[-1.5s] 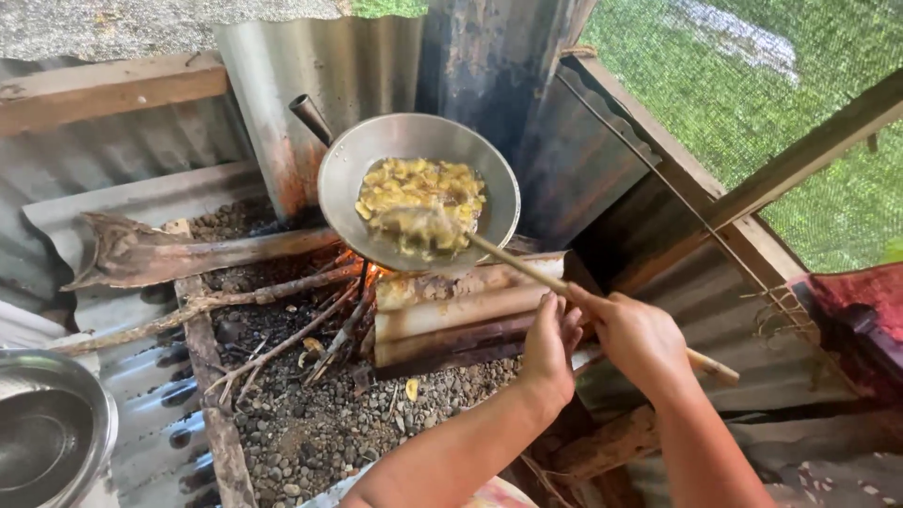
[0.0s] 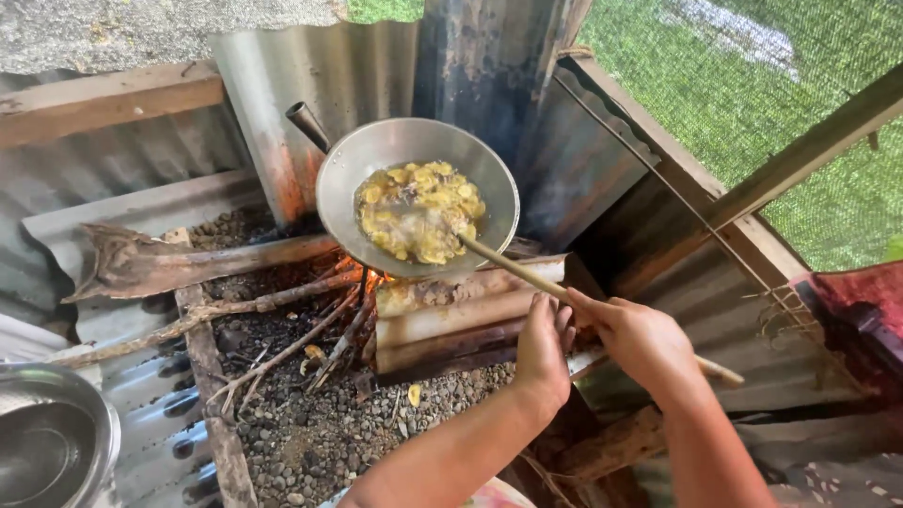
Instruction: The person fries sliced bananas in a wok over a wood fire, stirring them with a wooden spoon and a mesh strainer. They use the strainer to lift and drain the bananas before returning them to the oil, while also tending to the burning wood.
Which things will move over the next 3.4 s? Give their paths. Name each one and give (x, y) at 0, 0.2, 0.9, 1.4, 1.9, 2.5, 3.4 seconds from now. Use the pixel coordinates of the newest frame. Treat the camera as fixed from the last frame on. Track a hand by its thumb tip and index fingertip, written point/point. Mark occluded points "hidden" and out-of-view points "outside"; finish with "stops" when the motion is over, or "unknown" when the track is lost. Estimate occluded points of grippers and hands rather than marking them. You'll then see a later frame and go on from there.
long wooden-handled cooking spoon: (547, 286) (553, 270) (536, 236) (532, 274) (570, 252) (537, 244) (570, 272)
left hand: (541, 297)/(558, 293) (546, 297)/(565, 291) (527, 292)/(535, 283) (541, 293)/(553, 282) (564, 302)/(558, 292) (545, 292)/(542, 280) (570, 298)/(565, 286)
right hand: (594, 321)/(569, 288) (605, 311)/(582, 278) (556, 271)/(549, 247) (574, 310)/(561, 280) (598, 289)/(589, 260) (558, 271)/(552, 248) (613, 309)/(593, 279)

